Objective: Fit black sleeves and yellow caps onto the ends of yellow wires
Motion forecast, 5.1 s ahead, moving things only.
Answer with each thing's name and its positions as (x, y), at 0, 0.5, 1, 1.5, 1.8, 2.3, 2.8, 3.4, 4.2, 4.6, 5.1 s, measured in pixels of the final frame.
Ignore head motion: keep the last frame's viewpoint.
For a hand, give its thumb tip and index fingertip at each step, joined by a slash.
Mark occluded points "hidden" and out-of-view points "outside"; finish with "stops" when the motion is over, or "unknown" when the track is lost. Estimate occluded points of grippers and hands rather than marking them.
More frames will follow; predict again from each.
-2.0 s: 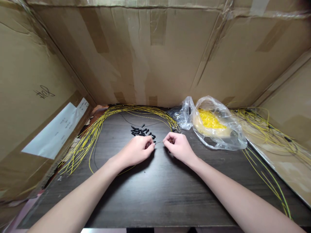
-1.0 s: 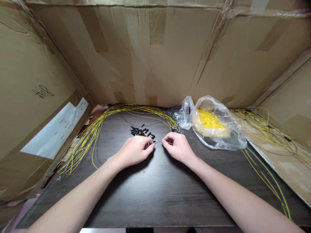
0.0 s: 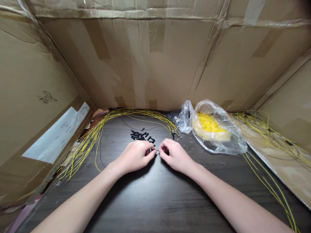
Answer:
yellow and black wire pair: (96, 155) (107, 143) (110, 146) (114, 149) (120, 141) (120, 144) (152, 139) (159, 174) (169, 186) (155, 190) (153, 197)
small black sleeve: (156, 151) (156, 153) (155, 154) (158, 144) (161, 138) (158, 140) (137, 126) (154, 139) (142, 128) (155, 140) (148, 132)
left hand: (155, 151)/(154, 154) (146, 145)/(145, 149) (153, 156)/(152, 160) (162, 163)/(164, 163) (163, 149)/(160, 153) (161, 143)/(162, 143) (139, 125)/(139, 125) (156, 143)/(156, 145) (143, 128)/(144, 128) (158, 143)/(158, 146) (151, 134)/(151, 134)
right hand: (161, 151)/(161, 153) (170, 142)/(169, 145) (159, 157)/(157, 158) (161, 147)/(161, 148) (164, 144)/(164, 145) (162, 148)/(162, 150) (163, 150)/(166, 152) (159, 147)/(156, 151) (162, 154)/(163, 156) (158, 148)/(158, 151) (158, 152)/(162, 154)

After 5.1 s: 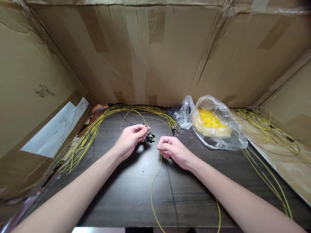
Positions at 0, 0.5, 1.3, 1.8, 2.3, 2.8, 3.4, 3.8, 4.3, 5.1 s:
yellow and black wire pair: (152, 191) (146, 196) (167, 198) (170, 198) (167, 198) (168, 198) (156, 197) (155, 197) (155, 197) (161, 197)
small black sleeve: (147, 127) (141, 124) (148, 129) (154, 134) (148, 129) (147, 128) (152, 133) (151, 132) (149, 130) (152, 132)
left hand: (150, 129)/(150, 130) (143, 125)/(145, 125) (151, 131)/(152, 131) (158, 138)/(157, 140) (151, 131)/(152, 131) (150, 130)/(151, 130) (154, 136)/(153, 139) (154, 134)/(154, 136) (153, 133)/(154, 133) (155, 135)/(155, 136)
right hand: (157, 148)/(161, 150) (159, 151)/(161, 151) (155, 153)/(161, 154) (156, 144)/(160, 147) (156, 150)/(159, 151) (157, 154)/(161, 155) (157, 146)/(159, 148) (157, 146)/(157, 144) (155, 149)/(159, 151) (156, 145)/(157, 148)

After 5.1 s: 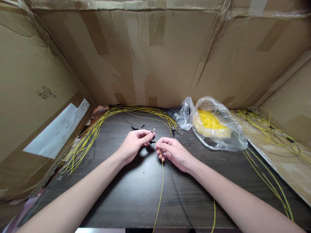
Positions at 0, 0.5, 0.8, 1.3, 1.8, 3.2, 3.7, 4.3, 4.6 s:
yellow and black wire pair: (161, 197) (164, 197) (165, 198) (166, 197) (174, 198) (175, 198) (174, 199) (170, 198) (169, 199)
small black sleeve: (153, 133) (151, 131) (150, 131) (149, 130) (155, 136) (157, 140) (157, 139) stops
left hand: (155, 136)/(155, 137) (154, 134)/(154, 133) (153, 133)/(153, 132) (152, 132)/(152, 131) (157, 140)/(157, 141) (160, 144)/(159, 147) (160, 143)/(159, 147) (159, 144)/(159, 143) (158, 142)/(160, 142)
right hand: (156, 145)/(157, 149) (156, 148)/(158, 151) (156, 148)/(158, 153) (157, 150)/(159, 154) (160, 142)/(160, 141) (164, 140)/(160, 138) (205, 112)/(203, 111) (203, 123)/(201, 123) (204, 114)/(203, 111)

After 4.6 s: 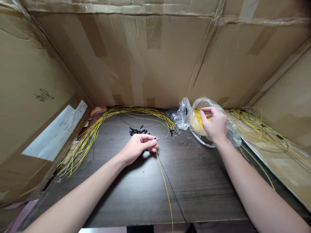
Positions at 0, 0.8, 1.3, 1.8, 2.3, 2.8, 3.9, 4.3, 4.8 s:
yellow and black wire pair: (168, 196) (164, 193) (164, 193) (164, 193) (165, 193) (167, 193) (158, 197) (157, 199) (159, 196)
small yellow cap: (200, 111) (159, 137) (158, 139) (158, 141) (158, 142) hidden (158, 151) (158, 153) (158, 146)
left hand: (157, 142)/(158, 142) (157, 141)/(156, 138) (158, 143)/(158, 140) (158, 145)/(157, 142) (159, 146)/(157, 145) (159, 149)/(156, 146) (158, 153)/(158, 153) (159, 156)/(159, 158) (159, 150)/(159, 149)
right hand: (200, 114)/(199, 111) (162, 140)/(161, 138) (160, 142)/(160, 140) (160, 143)/(158, 144) (162, 145)/(157, 147) (163, 147)/(156, 151) (158, 155)/(162, 154) (159, 154)/(163, 157) (159, 149)/(162, 151)

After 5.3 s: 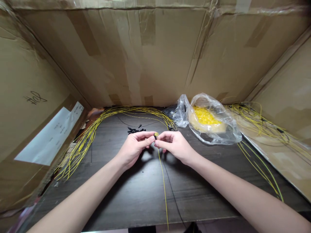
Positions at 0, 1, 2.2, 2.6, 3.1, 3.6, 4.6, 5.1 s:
yellow and black wire pair: (165, 191) (261, 166) (257, 167) hidden hidden hidden hidden hidden
yellow and black wire pair: hidden hidden hidden hidden hidden hidden (125, 116) (114, 115)
left hand: (156, 140)/(157, 133) (156, 137)/(157, 138) (155, 138)/(157, 140) (156, 138)/(158, 140) (153, 137)/(155, 138) (153, 136)/(155, 137) (139, 127)/(141, 126) (114, 117)/(116, 114)
right hand: (154, 143)/(156, 144) (214, 99)/(216, 101) (214, 104)/(213, 106) (223, 85)/(223, 87) (171, 133)/(164, 132) (167, 132)/(166, 134) (153, 153)/(159, 162) (184, 115)/(179, 124)

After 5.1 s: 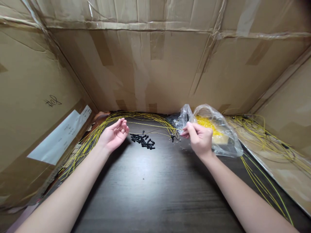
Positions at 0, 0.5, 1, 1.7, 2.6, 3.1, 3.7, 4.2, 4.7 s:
yellow and black wire pair: (121, 120) (131, 120) (141, 123) (139, 124) (132, 115) (122, 129) (129, 122) (125, 131) (134, 179)
left hand: (121, 122)/(122, 119) (117, 122)/(118, 119) (117, 123)/(120, 121) (134, 126)/(138, 125) (114, 108)/(116, 102) unknown
right hand: (188, 125)/(183, 132) (221, 114)/(212, 118) (229, 118)/(222, 117) (232, 114)/(223, 115) (218, 113)/(213, 112) (194, 123)/(186, 124) (198, 123)/(189, 120) (194, 127)/(184, 131) (168, 190)/(149, 183)

